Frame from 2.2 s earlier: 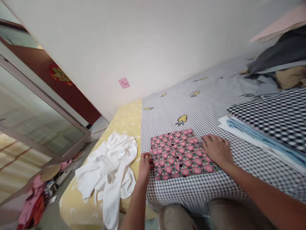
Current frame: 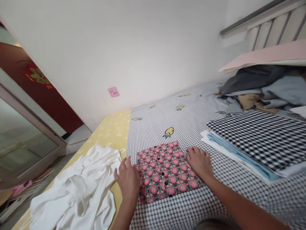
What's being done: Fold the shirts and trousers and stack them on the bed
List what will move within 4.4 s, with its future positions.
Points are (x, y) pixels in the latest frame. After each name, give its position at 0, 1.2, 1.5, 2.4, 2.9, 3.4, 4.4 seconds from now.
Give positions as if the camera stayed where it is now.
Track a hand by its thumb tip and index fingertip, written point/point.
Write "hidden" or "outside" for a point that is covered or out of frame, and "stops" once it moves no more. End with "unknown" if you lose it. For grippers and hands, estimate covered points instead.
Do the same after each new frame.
left hand: (134, 165)/(132, 158) (155, 168)/(152, 158) (155, 168)/(151, 158) (156, 167)/(151, 158) (155, 167)/(151, 158) (153, 168)/(149, 160) (150, 172)/(147, 164)

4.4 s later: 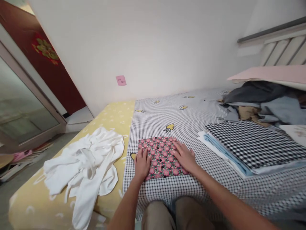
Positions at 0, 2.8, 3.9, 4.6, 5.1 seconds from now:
pink floral shirt with black collar: (162, 157) (175, 167) (173, 168) (177, 193) (178, 190)
right hand: (174, 152)/(171, 142) (185, 178)/(186, 166) (192, 172)/(195, 169) (210, 170)/(206, 166) (198, 162)/(196, 159)

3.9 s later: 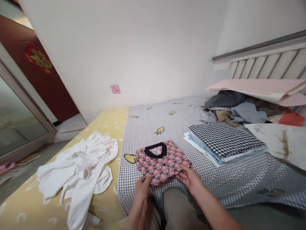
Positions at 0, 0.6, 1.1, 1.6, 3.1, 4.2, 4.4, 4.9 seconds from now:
pink floral shirt with black collar: (162, 164) (166, 185) (168, 185) (168, 184) (165, 184) stops
left hand: (152, 172)/(149, 182) (128, 186)/(127, 186) unknown
right hand: (177, 165)/(180, 163) (192, 162)/(189, 160) (184, 158)/(183, 156) (184, 157)/(183, 156) (188, 175)/(186, 175) unknown

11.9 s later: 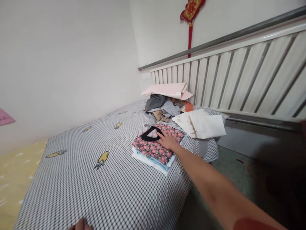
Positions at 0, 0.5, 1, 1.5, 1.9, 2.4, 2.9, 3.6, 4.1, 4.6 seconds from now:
pink floral shirt with black collar: (158, 142) (126, 170) stops
right hand: (157, 139)/(157, 132) (138, 167)/(136, 154) (111, 196)/(114, 182) (118, 199)/(120, 183) (119, 198)/(121, 185) (119, 196)/(121, 184) (119, 195)/(120, 184) unknown

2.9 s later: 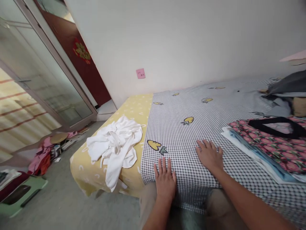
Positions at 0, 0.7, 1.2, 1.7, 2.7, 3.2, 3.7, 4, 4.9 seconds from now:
white shirt with ties: (120, 146) (120, 146) (117, 146) (139, 144) stops
left hand: (175, 171)/(169, 159) (132, 154)/(132, 149) (122, 140)/(127, 145) (160, 156)/(160, 160) (160, 168)/(162, 165) (160, 168)/(162, 164) stops

